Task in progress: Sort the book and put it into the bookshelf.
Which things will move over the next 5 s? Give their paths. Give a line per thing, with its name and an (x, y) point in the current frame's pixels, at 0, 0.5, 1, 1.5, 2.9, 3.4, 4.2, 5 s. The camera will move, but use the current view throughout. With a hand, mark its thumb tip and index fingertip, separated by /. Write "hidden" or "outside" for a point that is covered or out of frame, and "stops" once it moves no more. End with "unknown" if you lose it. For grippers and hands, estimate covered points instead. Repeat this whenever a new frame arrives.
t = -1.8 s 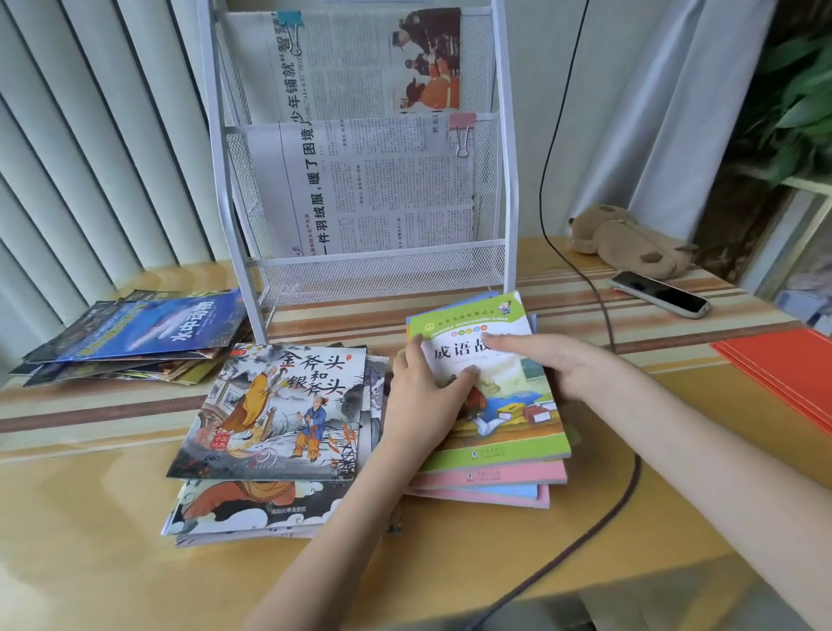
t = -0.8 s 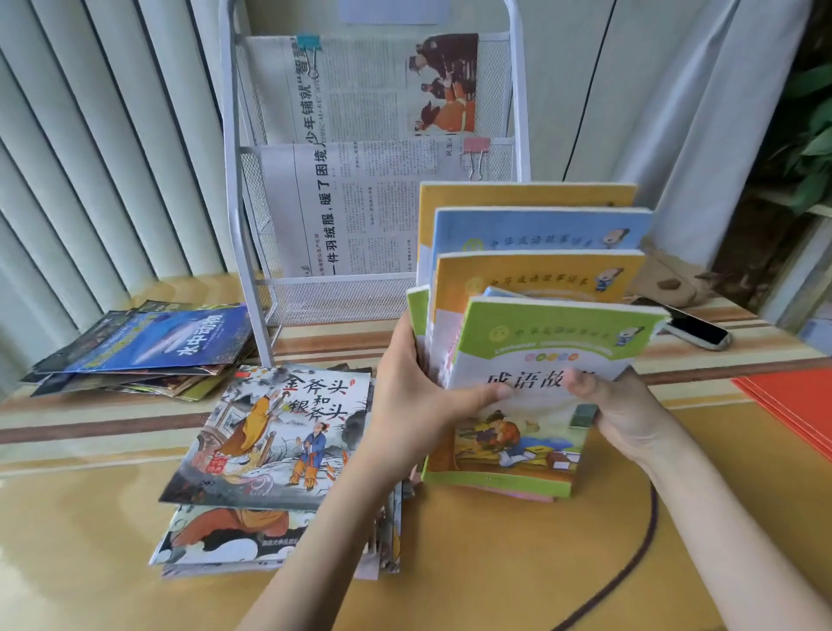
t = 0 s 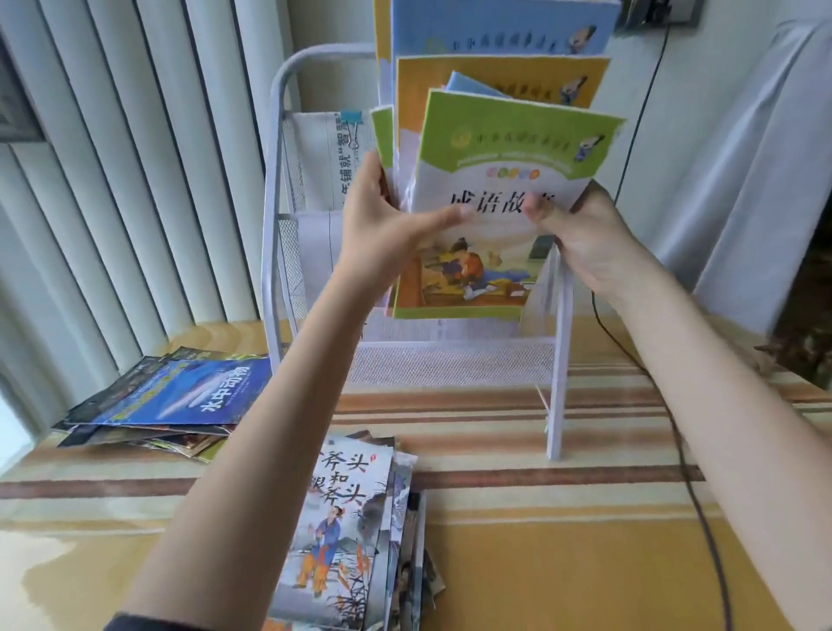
stack of idiom storybooks with green and white cover: (491, 189) (482, 264) (495, 275) (492, 285) (506, 273) (507, 287) (500, 286) (500, 286)
stack of picture books with Golden Axe cover: (331, 527) (331, 527) (331, 527) (331, 527) (304, 551) (309, 560) (286, 549) (308, 566)
left hand: (476, 212)/(409, 186) (468, 293)/(437, 267) (490, 273)/(439, 252) (479, 299)/(436, 269) (296, 449)/(296, 429) (295, 448)/(294, 433) (276, 445)/(255, 450) (275, 492)/(233, 514)
right hand: (522, 194)/(514, 170) (501, 278)/(530, 236) (552, 259)/(544, 253) (561, 281)/(540, 310) (377, 265)/(381, 217) (386, 219)/(411, 212) (337, 467)/(346, 433) (376, 502)/(403, 463)

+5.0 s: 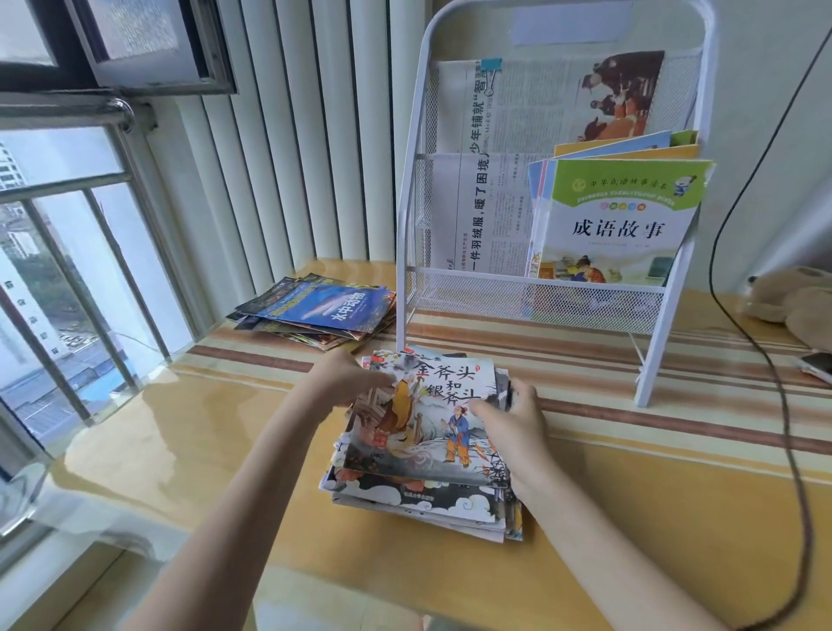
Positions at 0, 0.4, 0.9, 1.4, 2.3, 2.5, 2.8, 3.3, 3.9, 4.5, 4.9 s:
stack of picture books with Golden Axe cover: (422, 427) (429, 410) (445, 298) (434, 324) (499, 10) (515, 47) (500, 108) (496, 121) stops
stack of picture books with Nezha cover: hidden hidden (426, 423) (426, 423) (426, 423) (426, 423) (426, 423) (426, 423) (431, 434) (425, 429) (445, 360)
left hand: (395, 377)/(365, 385) (408, 371)/(399, 366) (408, 304)/(389, 271) (413, 335)/(397, 312) (467, 29)/(443, 9) (494, 51)/(478, 36) (478, 128)/(462, 17) (459, 127)/(449, 65) (399, 353)/(369, 352) (405, 363)/(400, 384) (438, 327)/(428, 305)
right hand: (474, 399)/(498, 377) (473, 371)/(509, 347) (499, 291)/(508, 276) (476, 320)/(477, 312) (544, 21)/(556, 4) (547, 53)/(560, 48) (528, 130)/(542, 122) (524, 143)/(548, 154) (458, 393)/(475, 367) (448, 396)/(477, 361) (497, 330)/(498, 318)

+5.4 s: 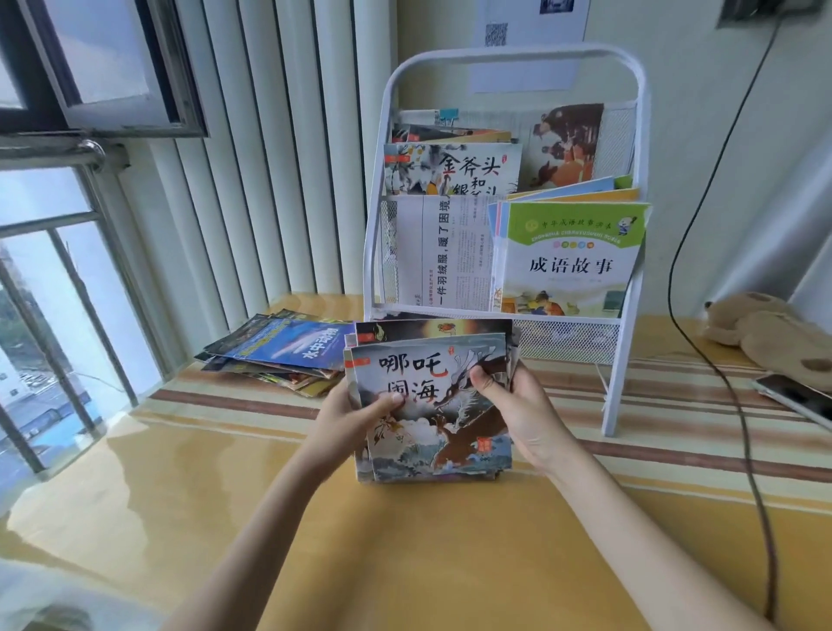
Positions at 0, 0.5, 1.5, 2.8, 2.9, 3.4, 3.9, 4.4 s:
stack of picture books with Golden Axe cover: (452, 167) (452, 167) (414, 170) (416, 164) stops
stack of picture books with Nezha cover: (432, 403) (546, 83) (595, 75) (588, 97) (587, 96) (584, 105) (581, 108) (580, 114)
left hand: (403, 397)/(394, 400) (511, 81)/(486, 71) (499, 161)/(492, 117) (541, 133)/(512, 133) (542, 131)/(507, 144) (524, 183)/(508, 158) (527, 189)/(519, 164) (497, 183)/(506, 165)
right hand: (468, 375)/(466, 358) (590, 27)/outside (634, 29)/(660, 11) (621, 49)/(681, 27) (620, 59)/(676, 34) (609, 89)/(694, 19) (609, 49)/(664, 6) (615, 66)/(626, 34)

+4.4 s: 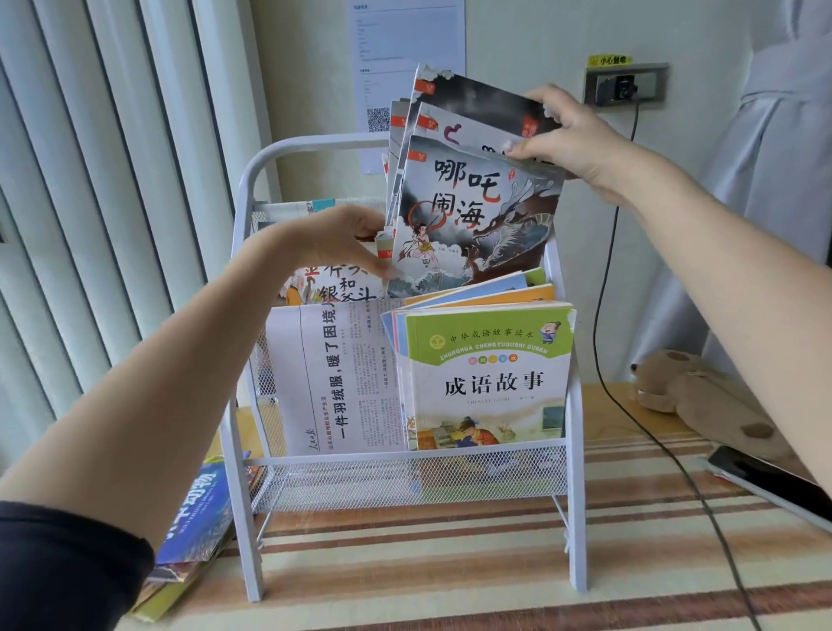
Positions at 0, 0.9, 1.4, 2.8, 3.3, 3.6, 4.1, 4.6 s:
stack of picture books with Golden Axe cover: (331, 280) (331, 280) (287, 262) (324, 262) stops
stack of picture books with Nezha cover: (474, 195) (477, 203) (469, 206) (442, 263) (456, 265) stops
stack of animal encyclopedias with blue shark cover: (195, 520) (195, 520) (195, 520) (195, 520) (195, 520) (57, 570) (76, 540) (82, 542)
left hand: (391, 282)/(398, 261) (398, 248)/(378, 252) (379, 247)/(378, 264) (378, 280)/(385, 280) (235, 409)/(252, 363) (52, 611)/(25, 600) (31, 587)/(16, 578) (56, 568)/(6, 584)
right hand: (502, 148)/(507, 116) (499, 134)/(523, 121) (417, 120)/(415, 74) (414, 227)/(381, 225) (304, 329)/(291, 346) (97, 629)/(85, 563) (90, 562)/(145, 526) (154, 467)/(209, 457)

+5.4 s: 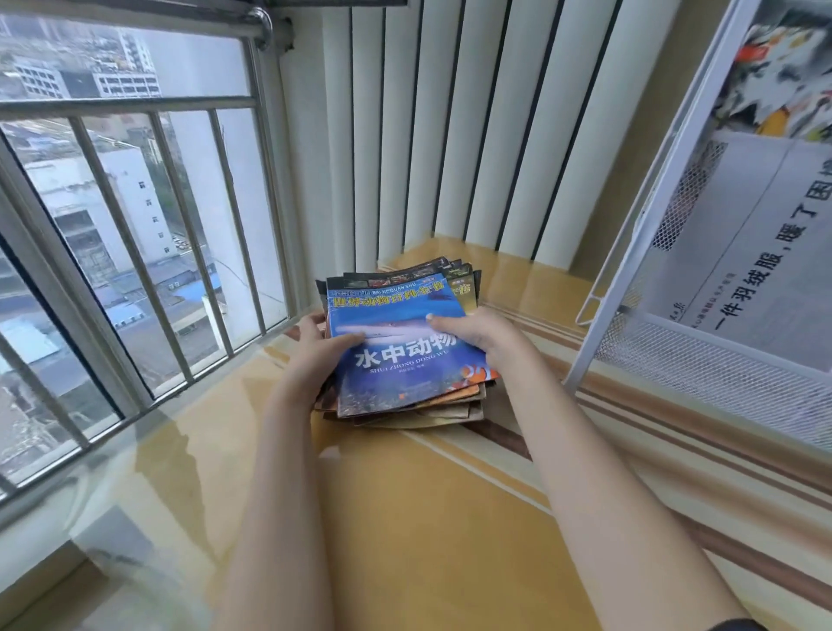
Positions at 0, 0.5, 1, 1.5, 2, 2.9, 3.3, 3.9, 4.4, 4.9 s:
stack of animal encyclopedias with blue shark cover: (403, 341) (434, 288) outside outside outside outside outside outside outside outside
left hand: (362, 331)/(336, 321) (386, 286)/(379, 284) outside (798, 112)/(760, 129) (796, 100)/(784, 106) (721, 147)/(688, 188) (728, 167)/(713, 201) (717, 175)/(661, 172) (667, 213)/(658, 172) outside/(755, 32)
right hand: (425, 318)/(440, 331) (502, 300)/(528, 244) outside outside outside outside outside outside outside outside

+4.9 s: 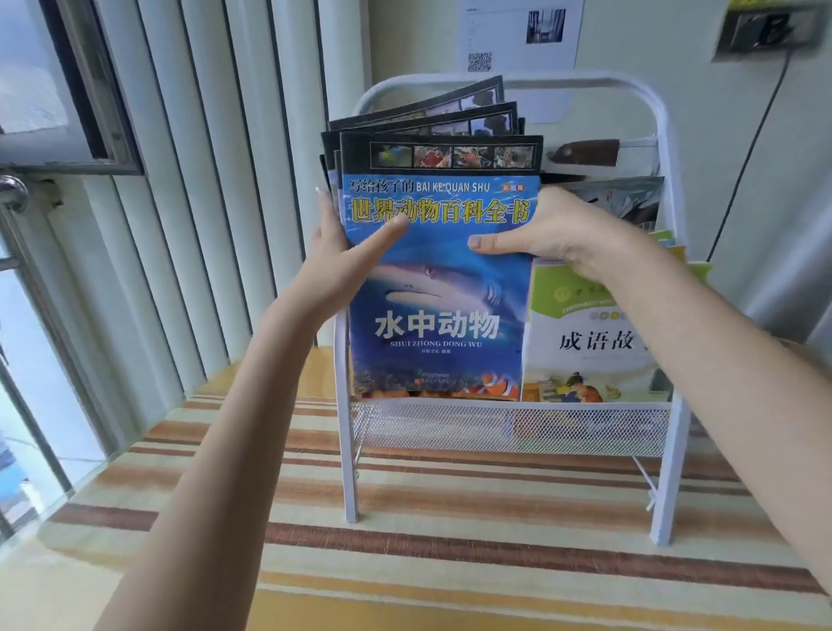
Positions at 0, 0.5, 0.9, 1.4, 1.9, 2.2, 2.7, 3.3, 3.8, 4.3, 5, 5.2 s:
stack of idiom storybooks with green and white cover: (605, 338) (605, 338) (605, 338) (609, 343) (679, 391) (679, 391) (679, 391) (679, 391) (679, 391) (685, 403) (705, 406) (687, 395)
stack of animal encyclopedias with blue shark cover: (438, 267) (437, 311) (441, 322) (429, 324) (446, 355) (446, 355) (446, 355) (439, 380) (437, 385) (433, 378) stops
white metal mesh book rack: (514, 297) (514, 297) (514, 297) (514, 297) (511, 296) (517, 301) (525, 324) (540, 338) stops
left hand: (406, 211)/(357, 193) (401, 213)/(336, 162) (396, 200)/(396, 205) (530, 317)/(531, 251) (386, 377)/(340, 364) (347, 376)/(342, 397) (326, 432)/(322, 460) (500, 235)/(484, 238) (553, 303)/(555, 227) (535, 302)/(549, 227) (571, 410)/(541, 324) (639, 418)/(581, 327)
right hand: (466, 245)/(474, 222) (483, 174)/(492, 173) (491, 193)/(497, 238) (538, 273)/(551, 251) (679, 369)/(700, 372) (672, 386)/(674, 402) (722, 434)/(720, 437) (498, 264)/(487, 229) (554, 272)/(570, 307) (520, 303)/(539, 256) (622, 319)/(649, 223) (728, 263)/(690, 239)

